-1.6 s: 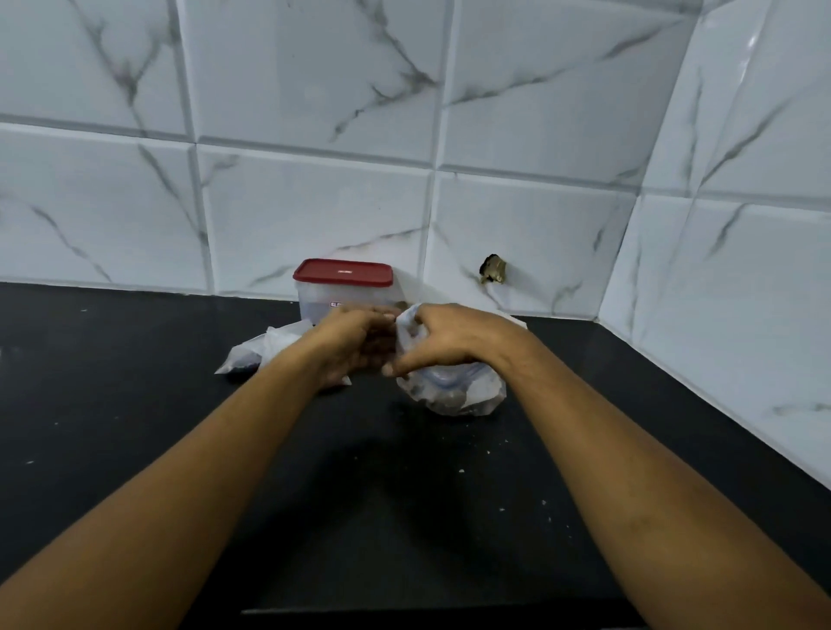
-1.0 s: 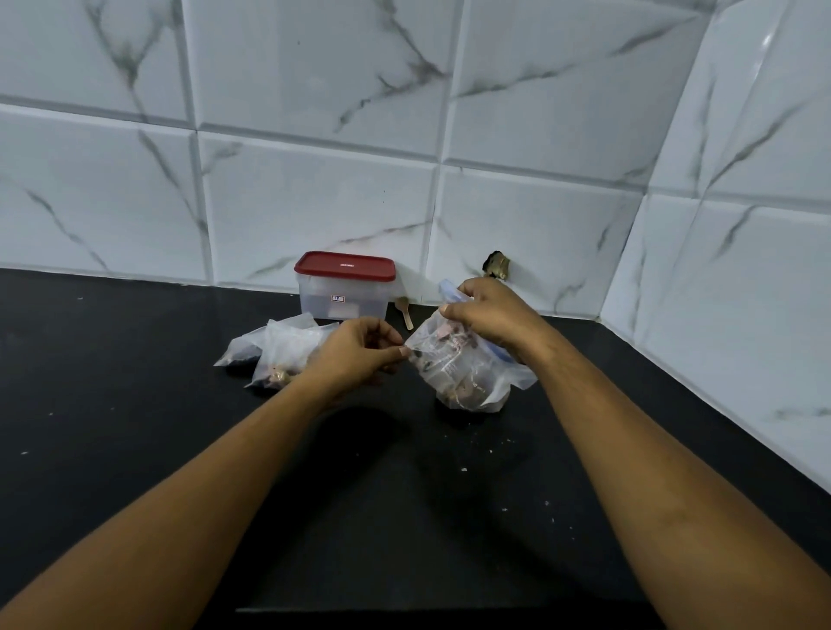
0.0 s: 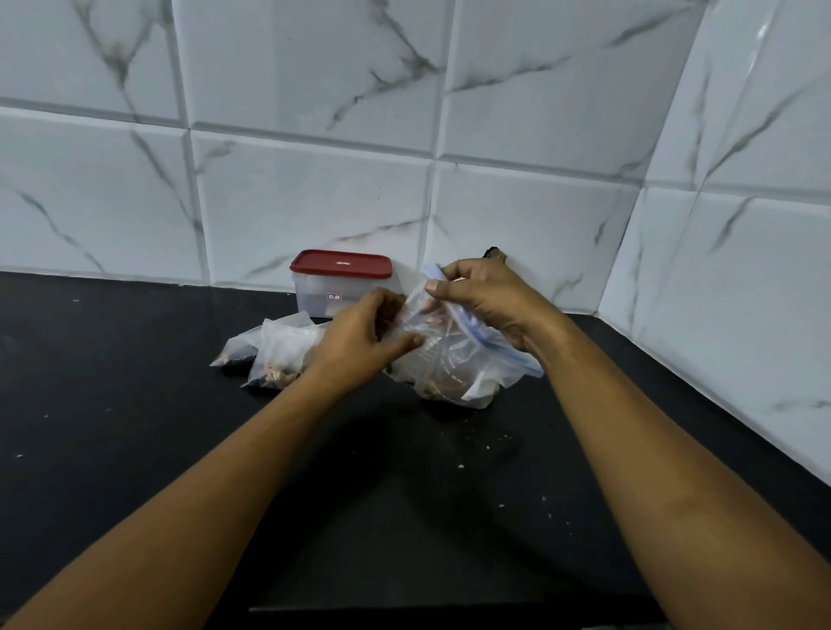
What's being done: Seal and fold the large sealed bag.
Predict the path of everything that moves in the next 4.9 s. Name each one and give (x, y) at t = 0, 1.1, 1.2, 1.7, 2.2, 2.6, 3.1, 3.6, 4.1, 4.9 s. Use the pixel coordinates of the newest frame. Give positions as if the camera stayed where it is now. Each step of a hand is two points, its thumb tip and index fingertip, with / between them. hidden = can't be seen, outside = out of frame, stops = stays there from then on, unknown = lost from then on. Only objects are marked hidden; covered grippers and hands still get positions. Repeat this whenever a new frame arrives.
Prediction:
large clear zip bag with blue seal: (454, 353) (442, 347) (436, 334) (430, 342) (427, 344) (427, 351) (434, 335) (432, 332) (426, 334) (431, 330)
left hand: (423, 339)/(405, 312) (415, 276)/(412, 300) (410, 272)/(411, 294) (399, 275)/(392, 287) (368, 281)/(367, 290) (398, 288)/(405, 270) (406, 309)/(411, 259) (371, 276)/(376, 293) (410, 249)/(404, 253) (391, 254)/(402, 259)
right hand: (427, 293)/(431, 290) (491, 290)/(481, 311) (491, 290)/(476, 290) (488, 292)/(492, 281) (487, 282)/(489, 308) (489, 289)/(471, 309) (465, 287)/(454, 289) (487, 303)/(486, 293) (452, 270)/(455, 266) (464, 263)/(479, 269)

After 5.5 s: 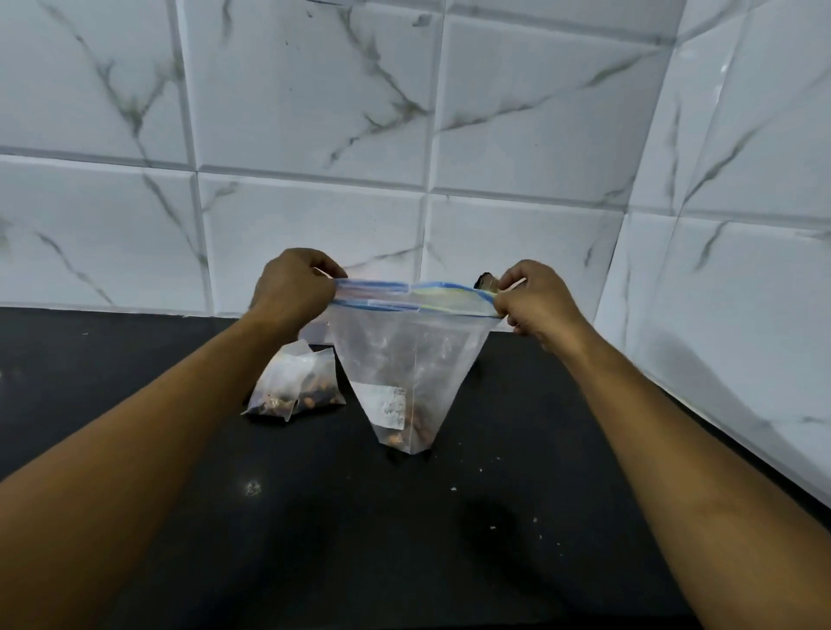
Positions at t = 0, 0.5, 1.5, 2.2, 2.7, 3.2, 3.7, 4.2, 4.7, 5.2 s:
large clear zip bag with blue seal: (410, 361) (411, 363) (413, 359) (408, 356) (406, 355) (413, 348) (412, 349) (407, 330) (413, 340) (396, 338)
left hand: (316, 289)/(344, 280) (394, 271)/(404, 307) (392, 256)/(397, 265) (401, 255)/(374, 274) (350, 271)/(366, 253) (386, 264)/(391, 265) (387, 298)/(398, 254) (351, 267)/(340, 264) (405, 319)/(410, 303) (406, 251)/(409, 254)
right hand: (507, 307)/(501, 294) (446, 279)/(434, 300) (431, 264)/(431, 269) (441, 255)/(459, 262) (449, 286)/(451, 266) (445, 269)/(451, 290) (445, 306)/(442, 279) (465, 279)/(470, 280) (469, 294)/(469, 270) (399, 336)/(428, 306)

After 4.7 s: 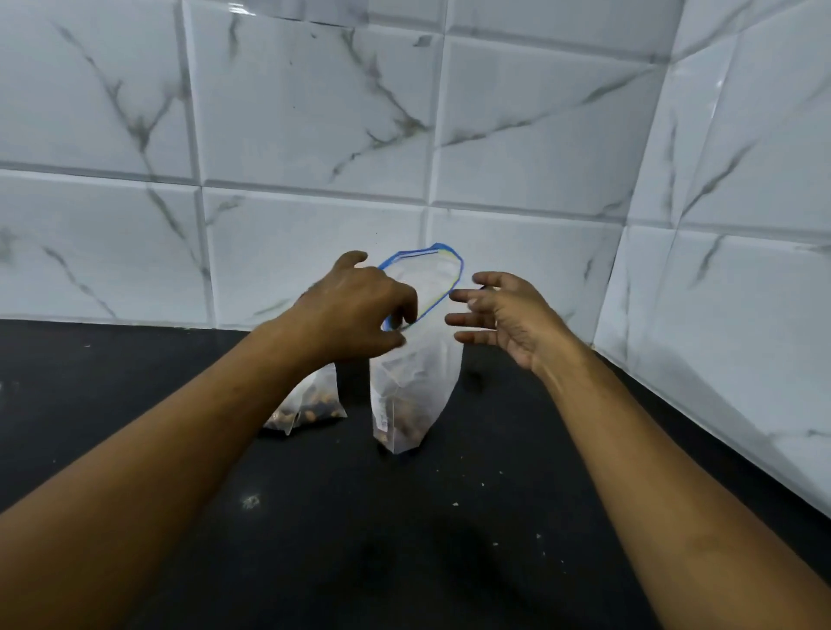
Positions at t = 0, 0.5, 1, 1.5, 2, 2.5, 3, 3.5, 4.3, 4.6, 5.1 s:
large clear zip bag with blue seal: (415, 353) (399, 351) (405, 349) (426, 354) (428, 349) (427, 347) (417, 338) (410, 335) (405, 339) (420, 346) (426, 338)
left hand: (408, 333)/(413, 316) (409, 265)/(411, 269) (421, 285)/(430, 256) (443, 314)/(435, 283) (447, 270)/(439, 270) (478, 257)/(457, 267) (428, 274)/(421, 270) (409, 256)/(403, 261) (355, 248)/(342, 249) (333, 245)/(332, 241) (367, 228)/(364, 201)
right hand: (471, 307)/(471, 284) (401, 349)/(430, 319) (453, 297)/(447, 312) (460, 305)/(450, 305) (461, 283)/(449, 308) (455, 273)/(449, 264) (480, 293)/(473, 303) (485, 304)/(485, 305) (512, 243)/(502, 241) (520, 248)/(512, 247) (386, 230)/(401, 228)

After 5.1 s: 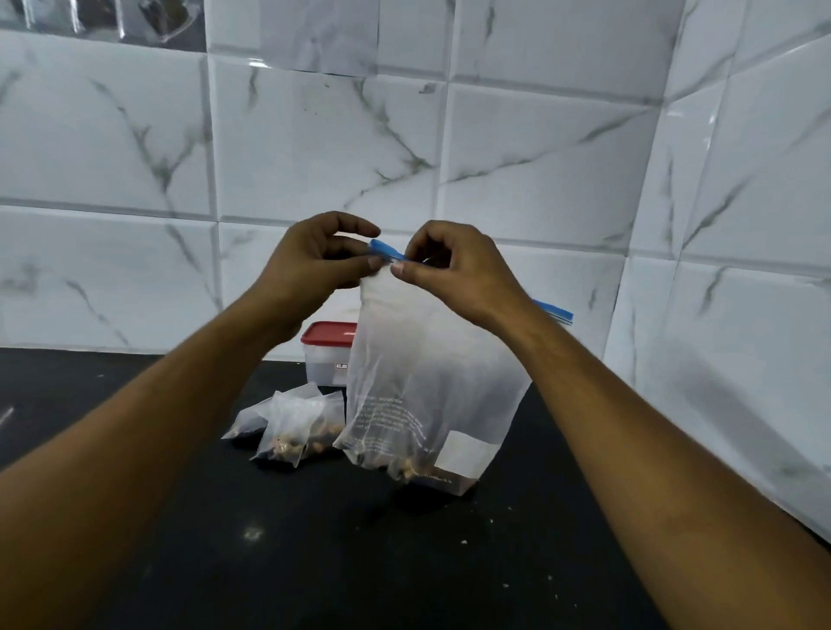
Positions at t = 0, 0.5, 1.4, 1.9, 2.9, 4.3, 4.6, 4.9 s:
large clear zip bag with blue seal: (432, 372) (421, 374) (461, 352) (461, 343) (463, 353) (454, 350) (452, 341) (456, 355)
left hand: (375, 266)/(373, 240) (360, 285)/(351, 260) (351, 394)/(348, 402) (329, 357)/(331, 359) (338, 403)/(339, 401) (334, 402)/(333, 391) (352, 392)/(337, 412) (352, 384)/(361, 415)
right hand: (394, 267)/(408, 266) (389, 281)/(394, 270) (449, 241)/(453, 241) (469, 206)/(469, 218) (473, 239)/(462, 235) (486, 239)/(469, 226) (469, 237)/(455, 229) (462, 247)/(449, 240)

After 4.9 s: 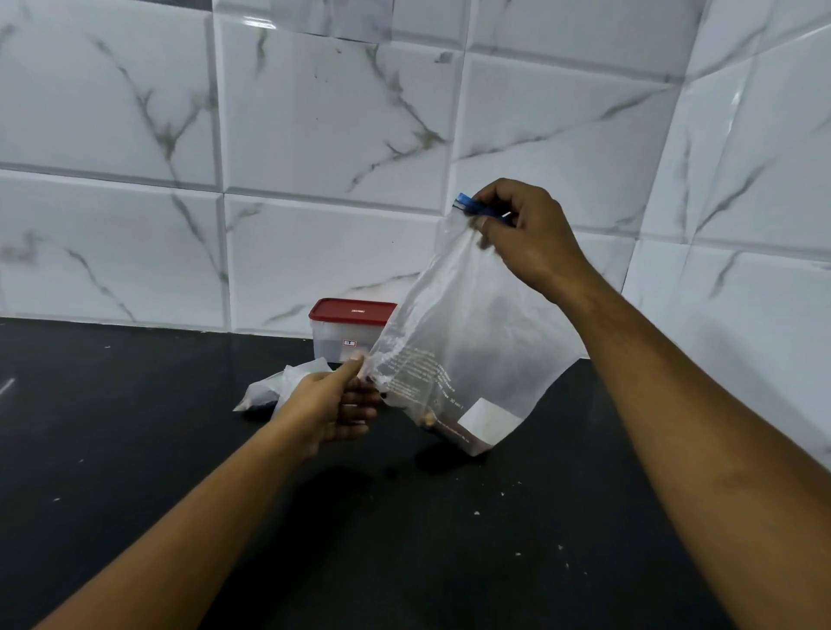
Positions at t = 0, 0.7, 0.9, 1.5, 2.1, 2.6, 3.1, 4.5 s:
large clear zip bag with blue seal: (473, 333) (467, 336) (464, 335) (468, 332) (425, 344) (400, 349) (436, 353) (477, 492)
left hand: (366, 359)/(374, 390) (362, 368)/(363, 372) (353, 358)/(358, 363) (332, 360)/(337, 366) (360, 234)/(366, 241) (348, 223)/(350, 231) (343, 275)/(345, 271) (420, 525)/(426, 515)
right hand: (483, 222)/(471, 215) (473, 237)/(459, 224) (475, 234)/(466, 223) (481, 227)/(471, 215) (455, 278)/(450, 246) (502, 292)/(499, 287) (534, 262)/(529, 257) (558, 511)/(558, 492)

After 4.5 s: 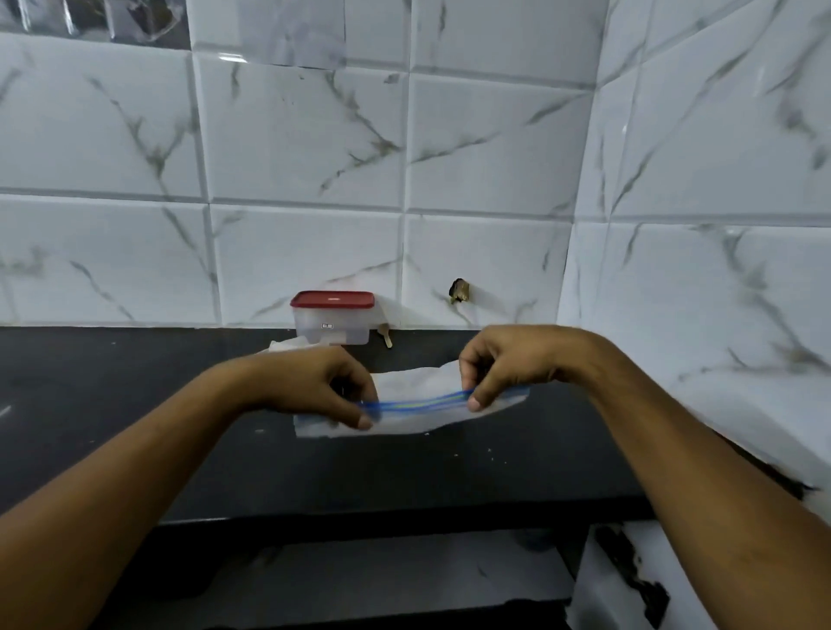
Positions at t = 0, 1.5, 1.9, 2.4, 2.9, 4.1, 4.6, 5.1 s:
large clear zip bag with blue seal: (413, 397) (408, 272) (407, 341) (401, 388) (401, 390) (399, 381) (398, 377) (398, 373)
left hand: (370, 420)/(375, 416) (378, 208)/(375, 207) (376, 343)/(378, 339) (371, 421)/(373, 427) (368, 439)/(365, 435) (369, 418)/(370, 412) (373, 409)/(372, 405) (376, 401)/(375, 397)
right hand: (474, 409)/(473, 395) (451, 219)/(451, 215) (460, 345)/(459, 336) (460, 429)/(455, 428) (449, 440)/(454, 433) (434, 413)/(440, 414) (429, 407)/(429, 406) (427, 400)/(424, 400)

